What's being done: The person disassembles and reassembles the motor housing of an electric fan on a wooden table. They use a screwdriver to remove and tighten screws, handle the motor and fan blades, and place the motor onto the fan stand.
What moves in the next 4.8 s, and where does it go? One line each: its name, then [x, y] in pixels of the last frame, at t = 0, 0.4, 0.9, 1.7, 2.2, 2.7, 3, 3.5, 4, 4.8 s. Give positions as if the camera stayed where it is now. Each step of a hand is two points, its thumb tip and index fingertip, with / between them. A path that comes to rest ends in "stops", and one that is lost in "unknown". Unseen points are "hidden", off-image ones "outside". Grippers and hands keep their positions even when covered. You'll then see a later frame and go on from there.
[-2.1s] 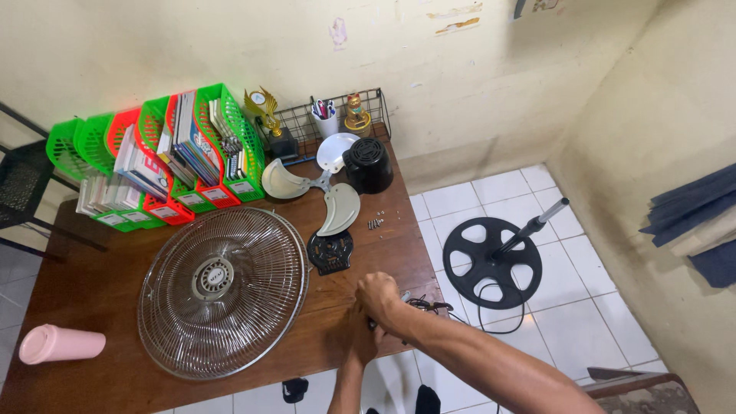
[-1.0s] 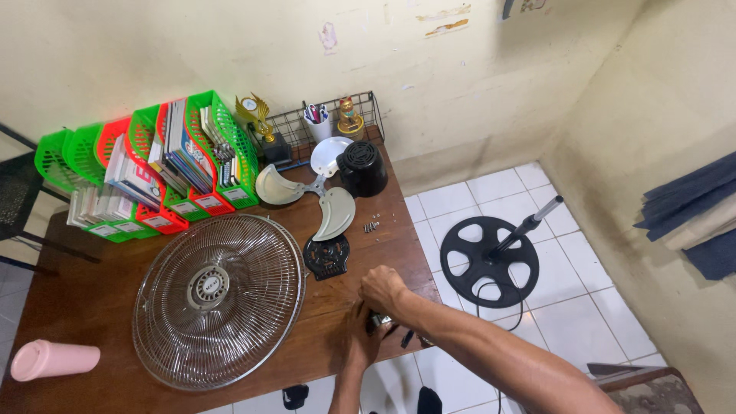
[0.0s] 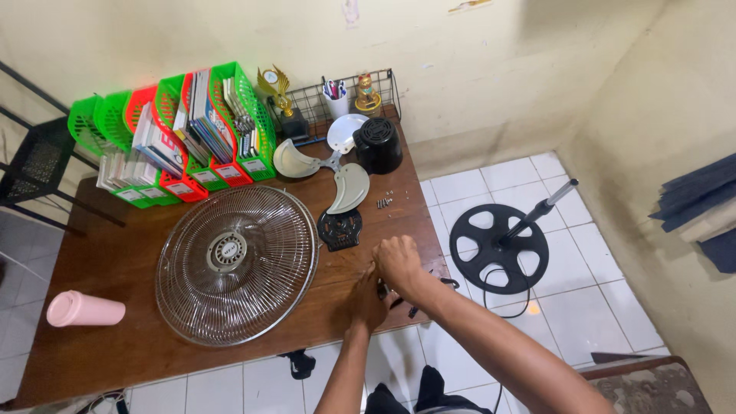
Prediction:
black-handled screwdriver: hidden [390, 276] [379, 307] [340, 292] [354, 268] [350, 279] [351, 279] [355, 286] [367, 282] [373, 271]
small metal screw: hidden hidden hidden hidden hidden hidden [385, 203] [402, 235] [409, 245] [404, 262]
left hand: [395, 294]/[382, 264] [382, 293]/[372, 274] [376, 321]/[380, 313] [337, 293]/[344, 290] [351, 269]/[359, 269] [345, 281]/[352, 277] [347, 282]/[353, 278] [375, 281]/[365, 282] [380, 276]/[371, 274] [398, 268]/[377, 266]
right hand: [382, 259]/[387, 262] [403, 279]/[403, 283] [382, 329]/[372, 322] [406, 276]/[402, 269] [396, 212]/[391, 206] [388, 212]/[384, 203] [387, 209]/[385, 206] [404, 234]/[403, 235] [412, 243]/[414, 246] [410, 266]/[409, 264]

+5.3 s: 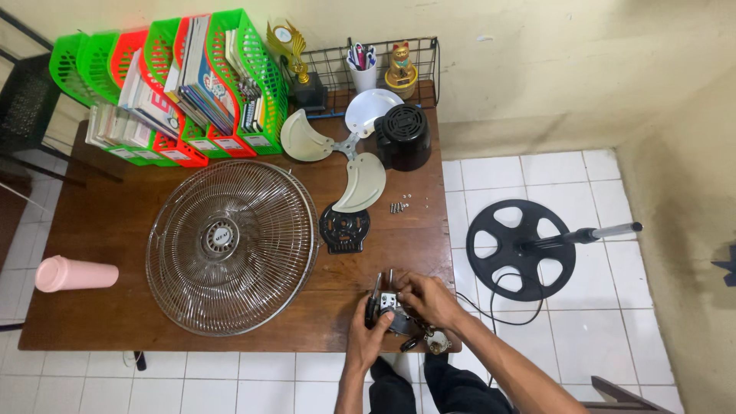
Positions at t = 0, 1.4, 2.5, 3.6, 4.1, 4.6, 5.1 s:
right hand: [404, 296]/[401, 292] [396, 310]/[391, 298] [402, 310]/[396, 300] [398, 306]/[396, 294] [402, 311]/[397, 295] stops

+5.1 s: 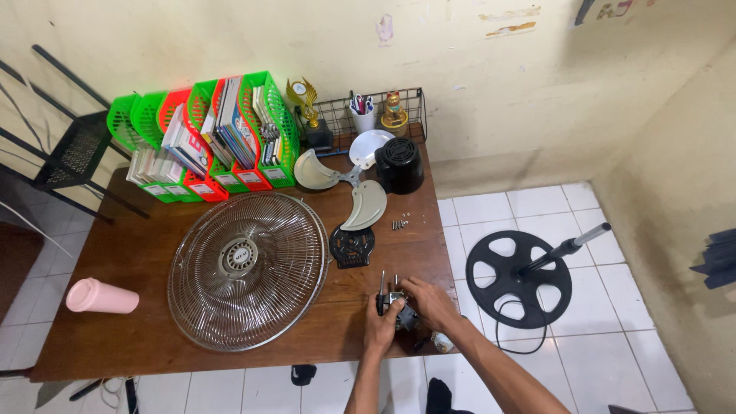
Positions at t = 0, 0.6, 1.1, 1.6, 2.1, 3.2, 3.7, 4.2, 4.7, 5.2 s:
black-handled screwdriver: [381, 299] [380, 299] [381, 300] [380, 302] [384, 312] [431, 278] [410, 288] [399, 291] hidden hidden
left hand: [401, 301]/[391, 294] [402, 301]/[389, 295] [402, 303]/[389, 296] [400, 303]/[390, 294] [408, 309]/[366, 285] [392, 303]/[390, 290] stops
right hand: [411, 302]/[402, 287] [415, 305]/[405, 290] [418, 310]/[405, 290] [407, 297]/[408, 291] [379, 304]/[383, 300] [433, 286]/[432, 274] [415, 300]/[415, 290] [416, 294]/[405, 286] [401, 287]/[401, 285] [407, 292]/[398, 276]

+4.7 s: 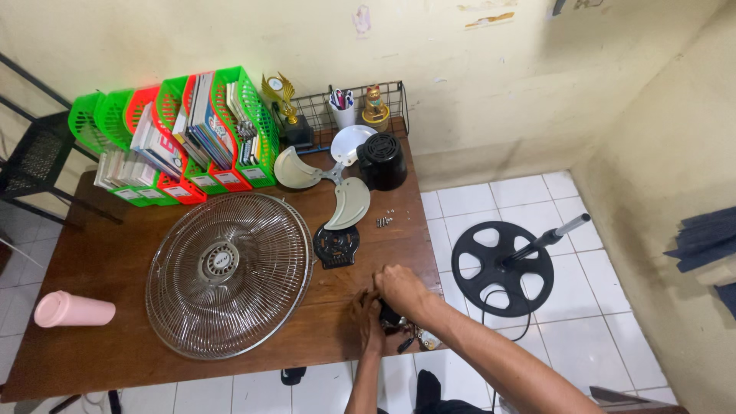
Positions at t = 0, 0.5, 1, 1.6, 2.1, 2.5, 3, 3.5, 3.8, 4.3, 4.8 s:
right hand: [387, 285]/[387, 283] [393, 290]/[384, 274] [384, 281]/[389, 279] [383, 289]/[387, 285] [395, 303]/[387, 286] [386, 297]/[389, 290] [397, 300]/[390, 287] [392, 303]/[389, 285] [395, 301]/[388, 284] [383, 292]/[381, 281] [376, 289]/[383, 284]

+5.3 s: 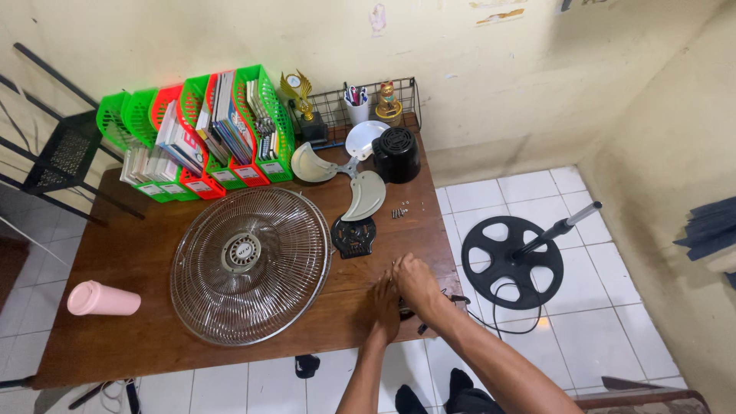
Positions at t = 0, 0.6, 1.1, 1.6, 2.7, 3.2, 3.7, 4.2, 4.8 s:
left hand: [393, 285]/[392, 269] [393, 288]/[396, 269] [390, 287]/[390, 272] [391, 287]/[397, 273] [394, 290]/[397, 273] [396, 287]/[397, 271] [422, 327]/[393, 274] [412, 309]/[398, 275] [413, 309]/[395, 274]
right hand: [399, 280]/[405, 269] [405, 285]/[405, 273] [403, 283]/[403, 273] [416, 281]/[419, 282] [413, 285]/[424, 280] [408, 280]/[416, 279] [411, 284]/[417, 279] [413, 280]/[422, 279] [404, 274]/[418, 274]

